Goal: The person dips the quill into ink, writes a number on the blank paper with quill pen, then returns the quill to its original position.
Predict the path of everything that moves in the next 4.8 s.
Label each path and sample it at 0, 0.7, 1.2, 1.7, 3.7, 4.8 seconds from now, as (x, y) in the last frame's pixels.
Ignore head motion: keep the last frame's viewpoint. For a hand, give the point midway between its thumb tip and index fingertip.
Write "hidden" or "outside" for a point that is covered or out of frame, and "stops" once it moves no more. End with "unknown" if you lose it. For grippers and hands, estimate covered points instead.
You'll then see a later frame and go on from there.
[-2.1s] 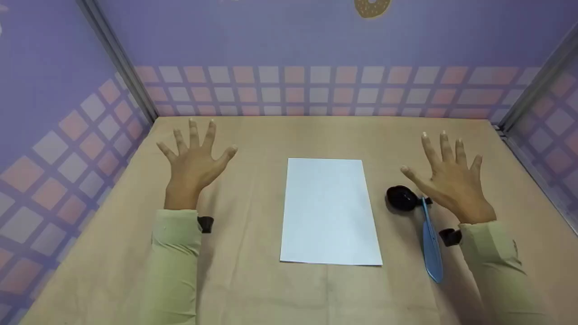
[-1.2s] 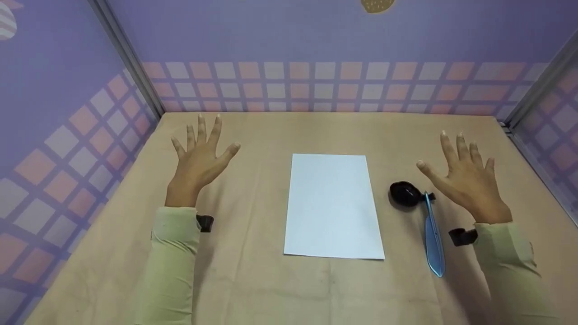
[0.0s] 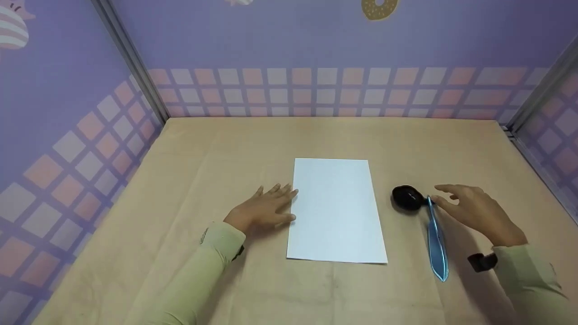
blue feather quill pen: (437, 243) (437, 243) (437, 243) (437, 243) (456, 215) (467, 197)
right hand: (430, 190) (435, 206) (430, 213) (427, 215) (429, 201) (432, 198)

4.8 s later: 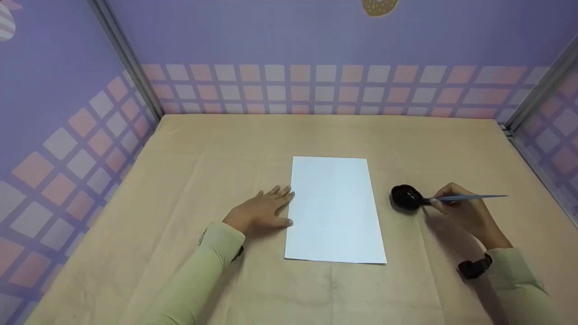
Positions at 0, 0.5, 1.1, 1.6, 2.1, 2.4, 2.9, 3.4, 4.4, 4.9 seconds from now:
blue feather quill pen: (467, 198) (471, 192) (456, 186) (450, 180) (444, 178) (442, 178) (445, 175) (441, 172) (416, 159) (399, 156)
right hand: (431, 198) (428, 195) (417, 190) (412, 188) (408, 189) (407, 190) (408, 186) (405, 181) (380, 166) (368, 163)

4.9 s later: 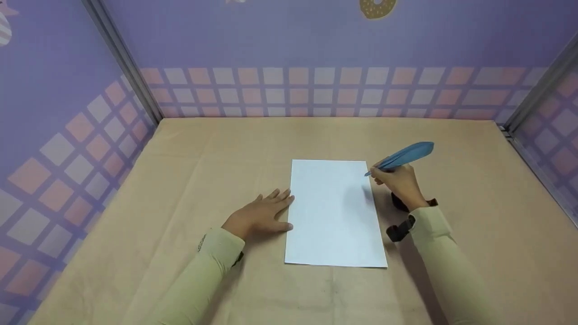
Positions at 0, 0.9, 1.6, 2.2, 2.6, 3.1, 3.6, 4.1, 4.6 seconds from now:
blue feather quill pen: (399, 158) (381, 156) (374, 158) (370, 159) (371, 160) (369, 160) (371, 161) (374, 162) (377, 169)
right hand: (368, 165) (354, 163) (350, 163) (348, 164) stops

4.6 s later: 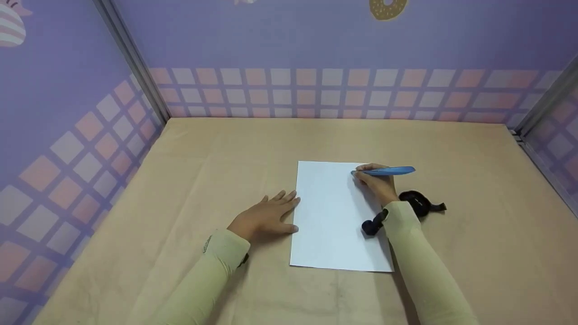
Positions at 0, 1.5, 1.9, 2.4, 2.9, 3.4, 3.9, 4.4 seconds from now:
blue feather quill pen: (384, 172) (378, 171) (375, 171) (373, 172) (372, 172) (369, 173) (366, 174) (363, 175)
right hand: (352, 169) (347, 169) (345, 170) (342, 171) (340, 172) (337, 173) (335, 174) (332, 176)

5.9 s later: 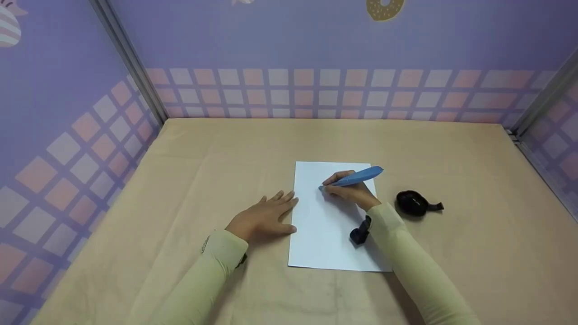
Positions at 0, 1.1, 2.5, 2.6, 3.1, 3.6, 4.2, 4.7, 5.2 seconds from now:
blue feather quill pen: (352, 179) (347, 185) (343, 192) (343, 192) (342, 195) (342, 198) (341, 202) (342, 205) (344, 208)
right hand: (321, 183) (314, 191) (310, 201) (310, 203) (309, 208) (309, 214) (310, 220) (312, 226) (315, 231)

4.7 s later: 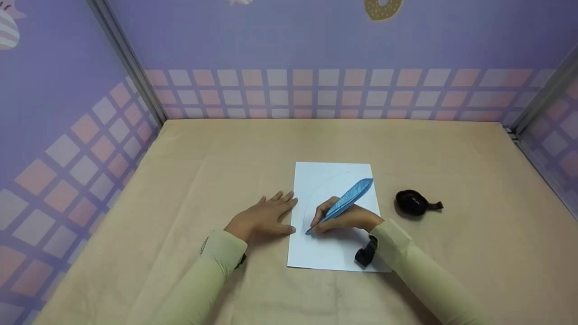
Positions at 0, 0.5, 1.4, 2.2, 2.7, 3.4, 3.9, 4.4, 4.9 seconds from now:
blue feather quill pen: (341, 205) (343, 208) (348, 211) (351, 213) (354, 215) (359, 214) (361, 214) (366, 213) (370, 213)
right hand: (312, 226) (315, 231) (321, 239) (326, 243) (330, 245) (337, 248) (342, 248) (348, 247) (352, 247)

